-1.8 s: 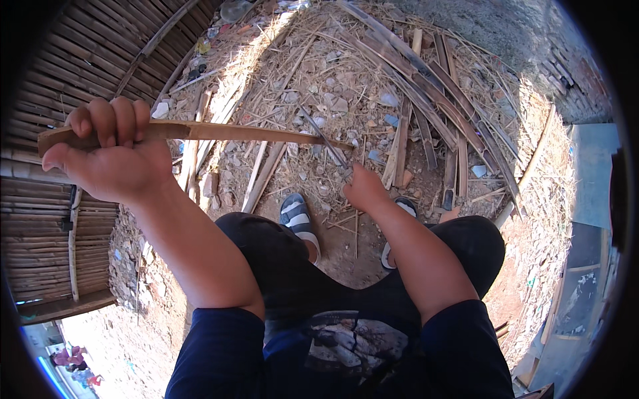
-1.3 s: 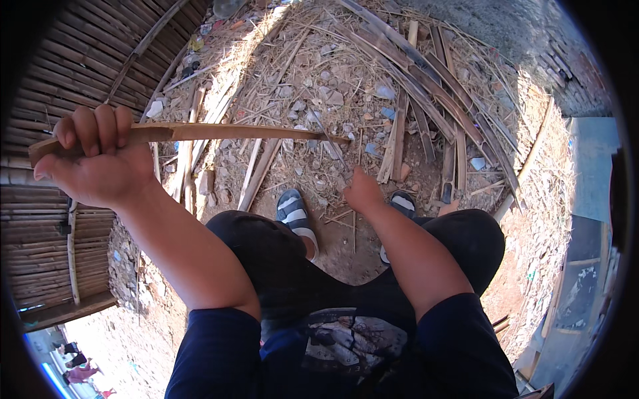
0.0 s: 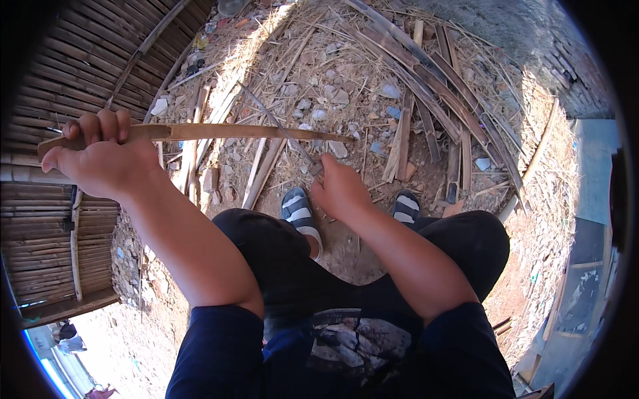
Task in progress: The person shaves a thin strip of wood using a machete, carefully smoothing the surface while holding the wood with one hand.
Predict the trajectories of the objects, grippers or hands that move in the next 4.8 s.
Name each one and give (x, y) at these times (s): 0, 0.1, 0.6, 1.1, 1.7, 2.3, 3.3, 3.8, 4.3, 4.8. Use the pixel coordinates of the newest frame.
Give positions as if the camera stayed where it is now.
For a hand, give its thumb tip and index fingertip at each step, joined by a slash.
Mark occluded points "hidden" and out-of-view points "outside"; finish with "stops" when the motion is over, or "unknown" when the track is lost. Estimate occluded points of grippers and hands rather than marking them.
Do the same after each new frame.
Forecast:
machete with wooden handle: (283, 130) (259, 126) (320, 127) (324, 135) (324, 137) (327, 145) (262, 127) (322, 136) (335, 145) (271, 140)
left hand: (41, 169)/(80, 125) (38, 171)/(78, 125) (33, 165)/(80, 111) (39, 164)/(80, 122) (35, 162)/(77, 120) (41, 163)/(79, 128) (46, 152)/(72, 136) (41, 158)/(76, 130) (47, 159)/(78, 130) (45, 163)/(74, 133)
right hand: (316, 184)/(324, 163) (305, 184)/(312, 157) (336, 178)/(343, 163) (344, 179)/(350, 165) (343, 179)/(347, 168) (345, 188)/(351, 176) (309, 172)/(315, 154) (338, 181)/(345, 169) (348, 189)/(355, 178) (318, 179)/(324, 164)

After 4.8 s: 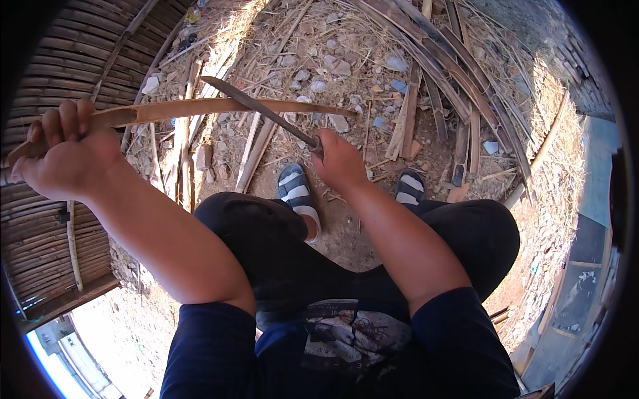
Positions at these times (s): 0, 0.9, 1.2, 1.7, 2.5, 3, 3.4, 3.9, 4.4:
machete with wooden handle: (268, 113) (343, 119) (275, 101) (330, 113) (321, 112) (341, 120) (275, 82) (343, 117) (322, 118)
left hand: (20, 166)/(44, 128) (24, 165)/(48, 128) (26, 154)/(44, 131) (23, 160)/(47, 124) (23, 160)/(45, 127) (25, 159)/(47, 130) (30, 144)/(45, 138) (23, 158)/(45, 127) (28, 151)/(48, 131)
right hand: (319, 156)/(326, 139) (354, 165)/(362, 156) (321, 150)/(328, 133) (342, 159)/(350, 147) (335, 153)/(343, 139) (357, 165)/(365, 156) (316, 138)/(324, 122) (350, 163)/(359, 153) (344, 160)/(353, 148)

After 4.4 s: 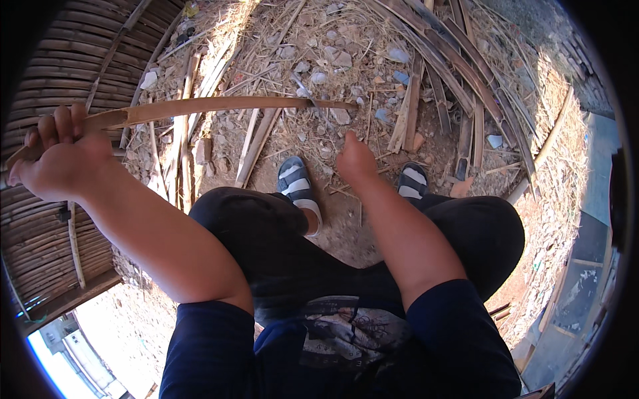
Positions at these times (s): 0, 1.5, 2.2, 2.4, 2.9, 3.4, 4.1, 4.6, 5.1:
machete with wooden handle: (318, 112) (342, 119) (339, 125) (342, 115) (269, 66) (342, 112) (348, 116) (325, 112) (307, 82)
left hand: (23, 161)/(41, 140) (24, 161)/(43, 140) (22, 149)/(41, 142) (22, 148)/(40, 143) (23, 141)/(38, 144) (23, 139)/(39, 139) (20, 152)/(40, 154) (16, 157)/(37, 158) (19, 151)/(36, 161)
right hand: (342, 154)/(350, 141) (354, 166)/(361, 154) (349, 164)/(357, 153) (355, 162)/(364, 151) (308, 127)/(317, 112) (347, 159)/(356, 151) (351, 159)/(361, 150) (338, 154)/(348, 142) (327, 139)/(336, 128)

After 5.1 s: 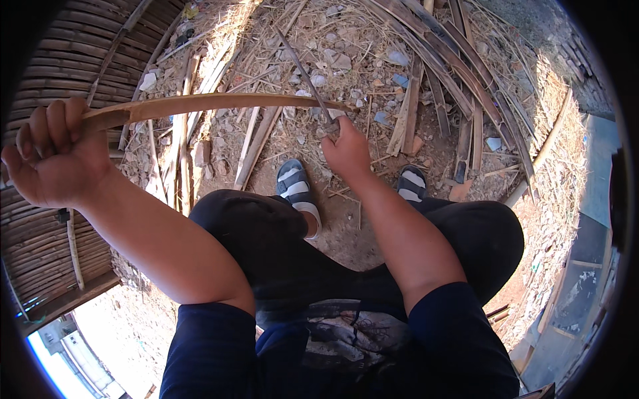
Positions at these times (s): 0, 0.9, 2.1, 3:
machete with wooden handle: (310, 84) (283, 77) (346, 117) (335, 115)
left hand: (17, 150)/(34, 161) (16, 148)/(38, 149) (17, 149)/(40, 137) (27, 173)/(47, 141)
right hand: (328, 141)/(338, 131) (317, 136)/(327, 122) (349, 163)/(360, 154) (342, 162)/(355, 152)

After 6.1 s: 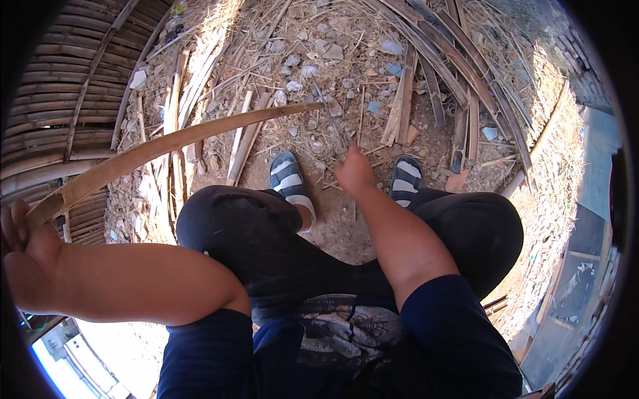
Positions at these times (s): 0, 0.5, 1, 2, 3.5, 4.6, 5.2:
thin shaved bamboo strip: hidden hidden hidden (165, 141) (239, 67) outside outside
machete with wooden handle: (332, 122) (335, 126) (340, 129) (238, 118) (437, 43) (593, 95) (593, 120)
right hand: (339, 163)/(352, 148) (344, 169)/(355, 159) (344, 166)/(354, 156) (284, 165)/(291, 147) (389, 45)/(396, 55) (561, 64)/(561, 63) (572, 90)/(570, 86)

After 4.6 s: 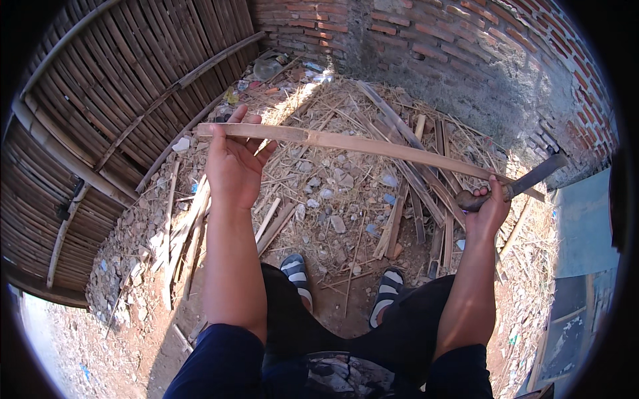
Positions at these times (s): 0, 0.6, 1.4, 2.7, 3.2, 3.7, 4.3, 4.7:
thin shaved bamboo strip: (374, 147) (397, 152) (232, 231) (189, 225) (181, 225) stops
machete with wooden handle: (519, 185) (527, 201) (506, 206) (482, 206) (477, 214) (470, 209) (465, 206) (467, 204)
rough split bamboo slat: (196, 231) (196, 231) (196, 231) (196, 231) (196, 231) (198, 213) (203, 213) (192, 213)
left hand: (213, 125)/(244, 110) (254, 119)/(274, 113) (169, 318)/(173, 312) (223, 290)/(208, 281) (216, 281)/(209, 274) (197, 277)/(184, 271) (198, 283)/(192, 281) (184, 280)/(176, 276)
right hand: (494, 177)/(495, 176) (508, 189)/(508, 186) (490, 200)/(490, 199) (472, 220)/(474, 221) (467, 227)/(470, 228) (461, 223)/(464, 224) stops

